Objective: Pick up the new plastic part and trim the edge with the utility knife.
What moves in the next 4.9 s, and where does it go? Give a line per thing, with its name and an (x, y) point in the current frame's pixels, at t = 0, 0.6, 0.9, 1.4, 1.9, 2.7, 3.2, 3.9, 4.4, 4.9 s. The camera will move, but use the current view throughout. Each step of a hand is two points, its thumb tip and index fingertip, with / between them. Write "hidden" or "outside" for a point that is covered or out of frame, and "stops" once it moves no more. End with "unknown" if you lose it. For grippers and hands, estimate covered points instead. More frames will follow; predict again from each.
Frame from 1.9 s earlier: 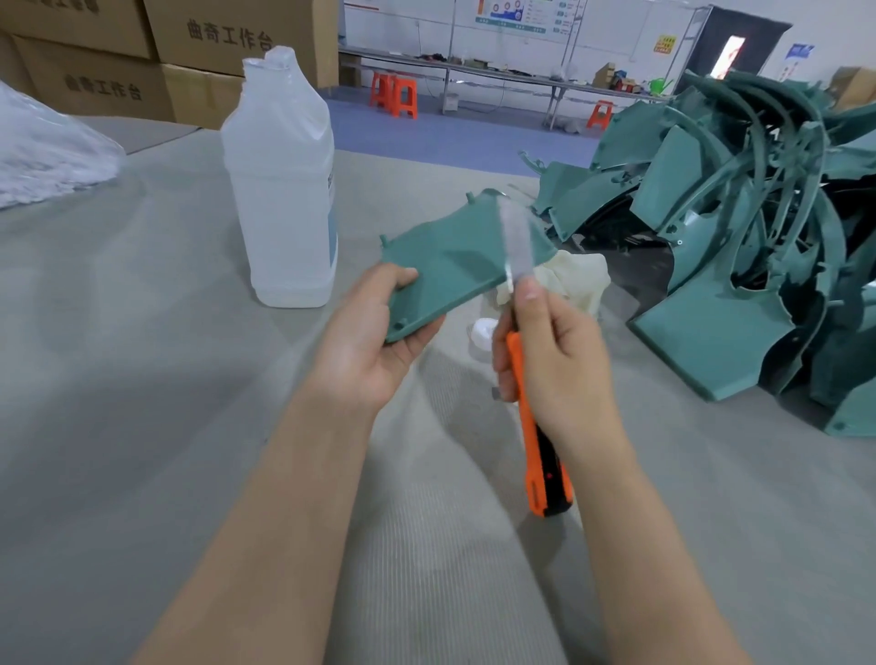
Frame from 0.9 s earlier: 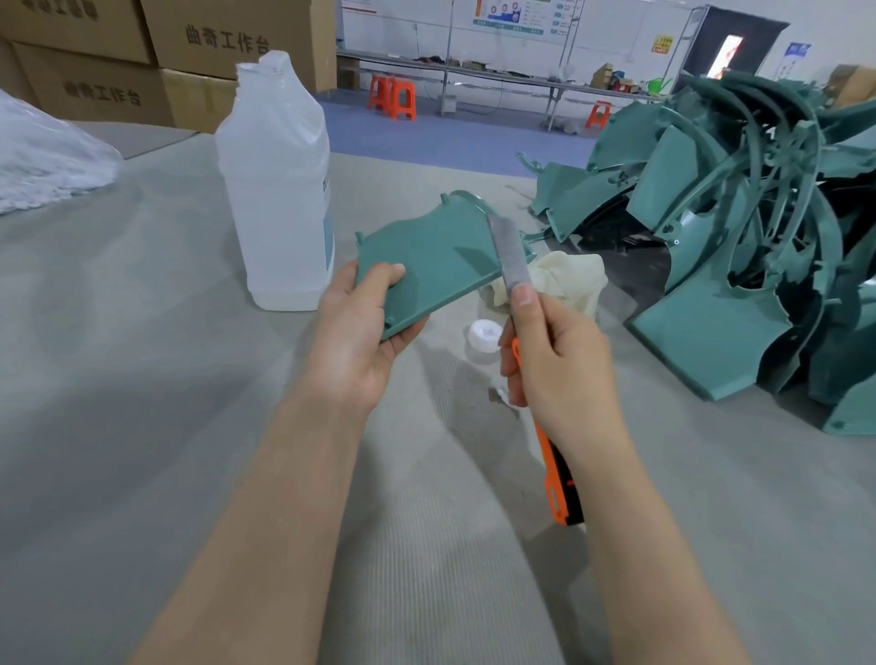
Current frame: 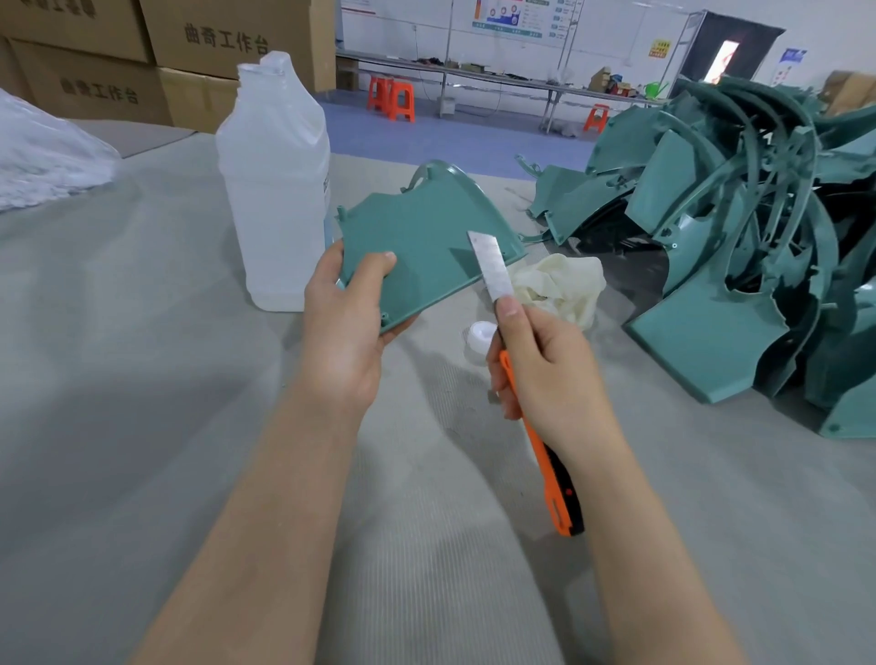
green plastic part with curved arm: (427, 244) (434, 245) (432, 250) (435, 244) (458, 255) (458, 264) (437, 251) (434, 257) stops
orange and black utility knife: (526, 398) (483, 412) (506, 397) (493, 408) (544, 351) (567, 378) (546, 407) (525, 409) (482, 420) (520, 410)
left hand: (385, 251)/(384, 225) (392, 262)/(395, 239) (393, 259)/(397, 243) (395, 259)/(397, 237) (414, 269)/(431, 257) (415, 268)/(417, 244) (412, 256)/(404, 228) (403, 259)/(397, 235) (395, 260)/(395, 235) (388, 257)/(390, 234)
right hand: (500, 296)/(496, 360) (446, 323)/(454, 388) (482, 301)/(477, 366) (460, 315)/(465, 382) (490, 286)/(520, 294) (582, 275)/(556, 312) (524, 302)/(517, 362) (502, 308)/(500, 365) (447, 326)/(457, 388) (496, 304)/(492, 363)

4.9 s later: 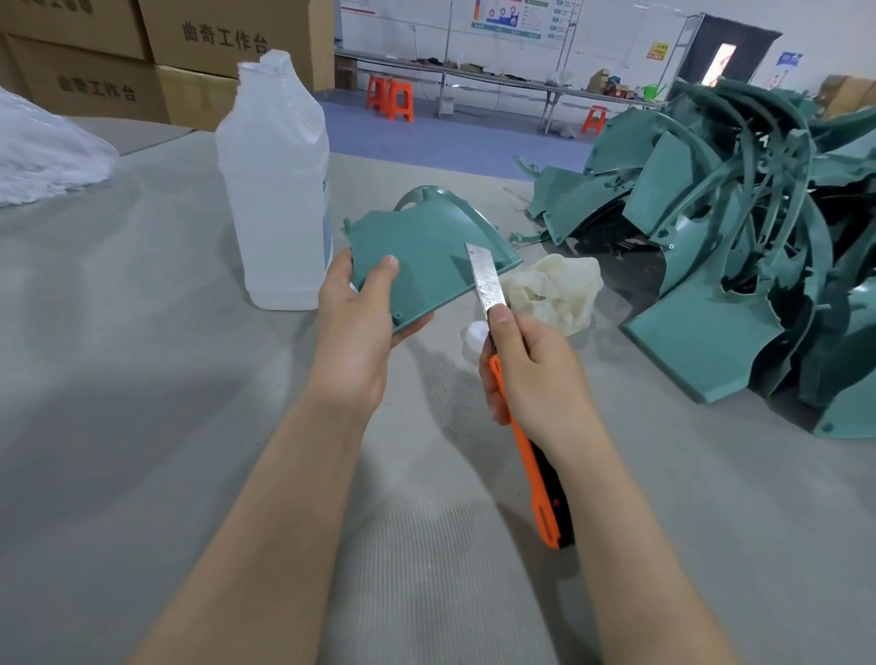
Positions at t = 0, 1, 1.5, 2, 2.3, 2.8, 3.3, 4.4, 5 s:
green plastic part with curved arm: (430, 255) (429, 252) (427, 251) (434, 246) (438, 247) (429, 251) (433, 251) (442, 256) (447, 267)
orange and black utility knife: (517, 409) (495, 418) (513, 373) (477, 360) (493, 354) (505, 358) (484, 368) (485, 359) (517, 346)
left hand: (387, 256)/(389, 233) (389, 261)/(396, 242) (391, 267)/(404, 245) (393, 265)/(405, 245) (395, 267)/(410, 244) (388, 269)/(400, 246) (390, 273)/(406, 254) (394, 280)/(410, 263) (402, 277)/(415, 268)
right hand: (494, 303)/(490, 361) (462, 320)/(470, 382) (485, 311)/(453, 275) (436, 338)/(458, 376) (453, 326)/(483, 371) (468, 319)/(472, 367) (438, 345)/(465, 386) (441, 334)/(457, 369) (473, 307)/(488, 351)

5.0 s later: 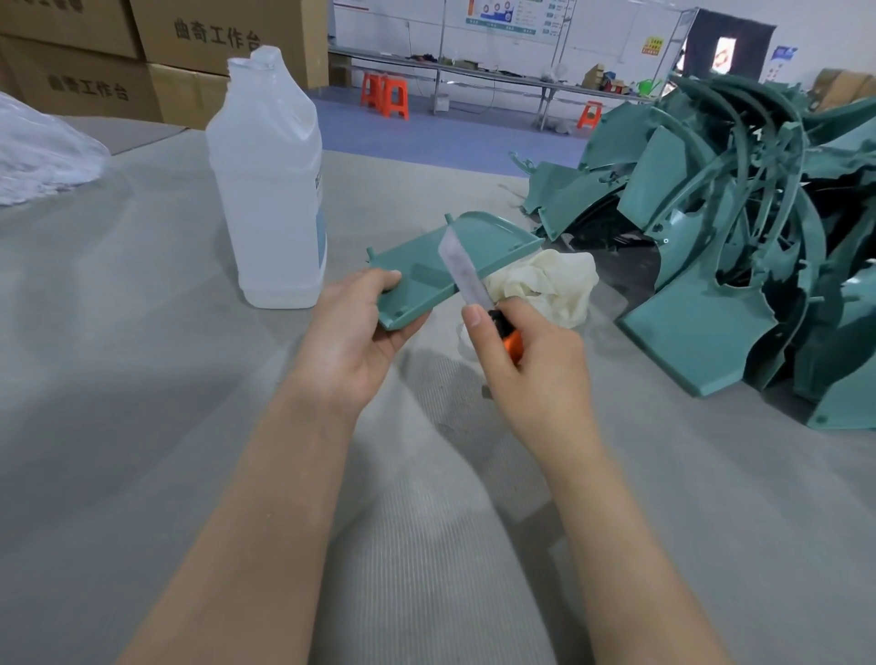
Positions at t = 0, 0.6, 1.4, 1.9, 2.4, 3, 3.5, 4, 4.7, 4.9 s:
green plastic part with curved arm: (441, 263) (432, 259) (432, 264) (436, 254) (419, 257) (466, 251) (517, 259) (502, 291) (438, 285) (400, 254)
orange and black utility knife: (509, 340) (571, 395) (556, 400) (494, 427) (600, 444) (603, 430) hidden hidden (559, 433) (568, 412)
left hand: (396, 273)/(409, 265) (386, 272)/(403, 245) (385, 270)/(400, 254) (387, 271)/(406, 245) (382, 272)/(389, 242) (432, 277)/(439, 250) (472, 311)/(494, 266) (449, 272)/(431, 272) (433, 288)/(434, 291) (398, 260)/(396, 251)
right hand: (467, 303)/(483, 346) (565, 272)/(552, 301) (544, 291)/(519, 335) (453, 329)/(448, 378) (587, 350)/(584, 385) (471, 316)/(457, 350) (540, 292)/(547, 285) (533, 289)/(519, 283) (505, 376)/(517, 386) (520, 340)/(530, 339)

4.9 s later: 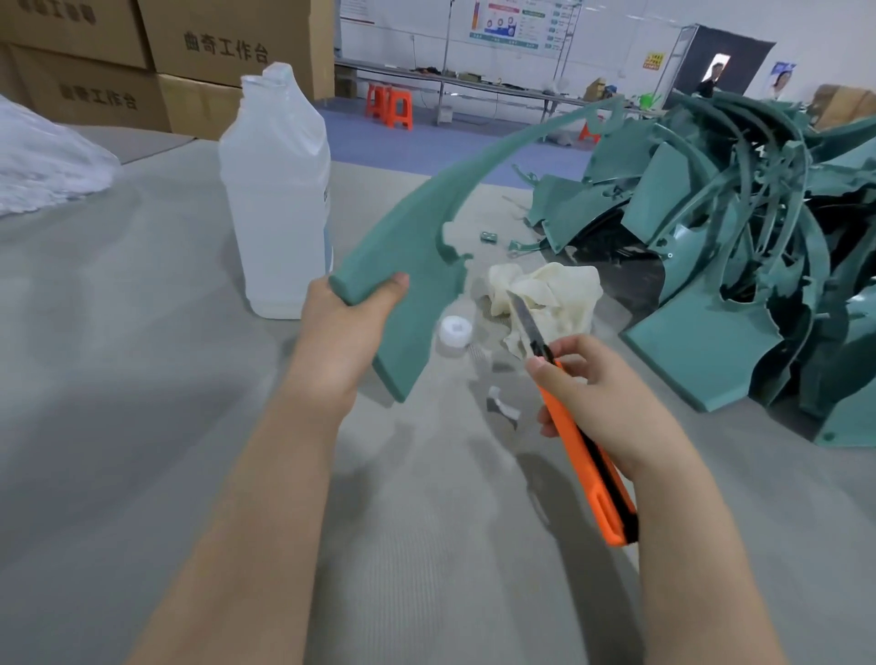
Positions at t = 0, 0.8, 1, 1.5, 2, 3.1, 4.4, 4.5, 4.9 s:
green plastic part with curved arm: (408, 267) (427, 314) (431, 314) (434, 319) (433, 317) stops
orange and black utility knife: (575, 428) (570, 404) (565, 404) (521, 400) (507, 402) (532, 403) (574, 395) (575, 395) (569, 402)
left hand: (405, 273)/(403, 265) (417, 304)/(428, 305) (418, 306)/(426, 309) (422, 311)/(425, 318) (424, 311)/(424, 320) (425, 313)/(427, 321) (411, 303)/(419, 302) stops
right hand: (526, 354)/(536, 353) (542, 344)/(552, 330) (535, 343)/(538, 343) (491, 342)/(482, 338) (469, 342)/(468, 330) (497, 344)/(488, 325) (567, 347)/(582, 321) (565, 350)/(580, 323) (554, 352)/(554, 343)

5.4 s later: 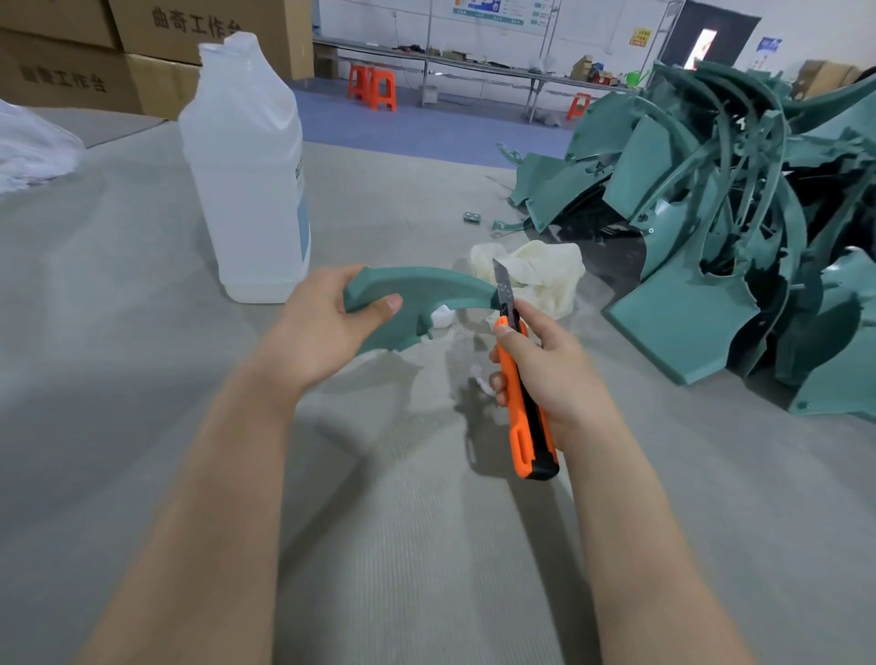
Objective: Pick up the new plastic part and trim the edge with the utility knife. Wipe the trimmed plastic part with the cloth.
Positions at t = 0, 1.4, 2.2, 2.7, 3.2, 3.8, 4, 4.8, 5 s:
green plastic part with curved arm: (413, 296) (436, 287) (411, 296) (398, 299) (370, 245) (367, 216) (394, 216) (400, 391) (409, 324)
orange and black utility knife: (519, 377) (442, 397) (501, 381) (470, 386) (559, 375) (561, 411) (563, 410) (572, 401) (572, 401)
off-white cloth: (534, 278) (534, 278) (534, 278) (534, 278) (534, 278) (534, 278) (527, 254) (411, 256) (495, 281)
left hand: (401, 291)/(404, 299) (377, 304)/(393, 314) (404, 292)/(404, 298) (401, 297)/(408, 303) (359, 236)/(367, 230) (339, 205)/(336, 196) (370, 205)/(367, 199) (375, 262)/(393, 258) (425, 290)/(427, 311)
right hand: (496, 327)/(490, 305) (390, 348)/(372, 282) (466, 328)/(460, 282) (427, 337)/(412, 281) (539, 314)/(547, 277) (542, 352)/(570, 335) (486, 278)/(524, 240) (382, 247)/(370, 214) (469, 251)/(468, 232)

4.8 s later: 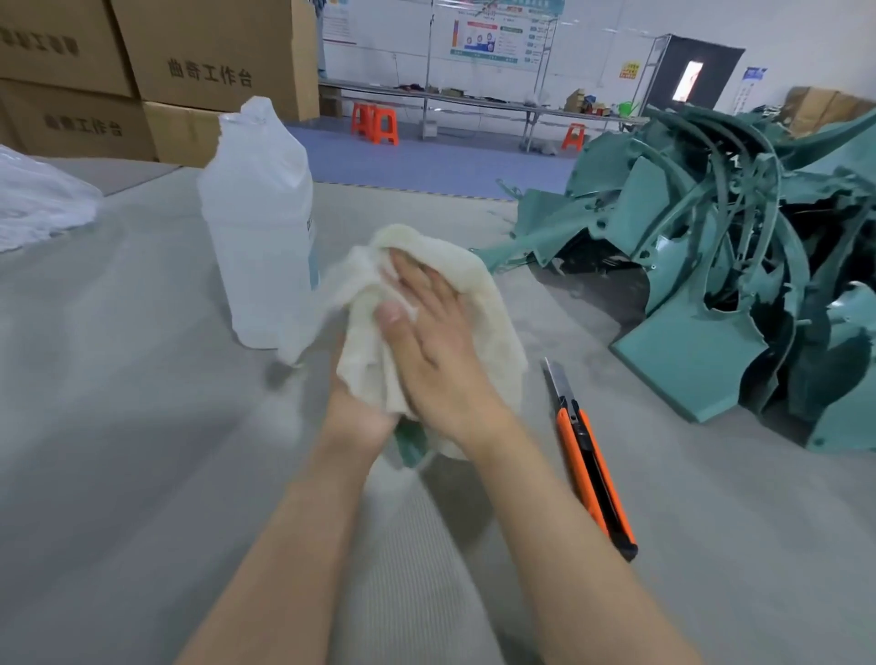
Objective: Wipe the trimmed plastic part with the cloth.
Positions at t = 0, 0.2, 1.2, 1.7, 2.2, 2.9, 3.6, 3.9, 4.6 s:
green plastic part with curved arm: (411, 439) (419, 372) (404, 370) (396, 369) (403, 356) (441, 372) (440, 390) (429, 385) (447, 390)
off-white cloth: (424, 322) (506, 338) (437, 340) (560, 360) (562, 349) (515, 361) (536, 352) (522, 360) (513, 360)
left hand: (385, 312)/(402, 305) (434, 338)/(437, 360) unknown
right hand: (392, 299)/(380, 266) (476, 296)/(474, 276) (382, 293)/(366, 266) (643, 316)/(605, 308) (618, 298)/(592, 302) (520, 307)/(499, 350) (533, 295)/(521, 331) (491, 307)/(489, 316) (472, 312)/(480, 349)

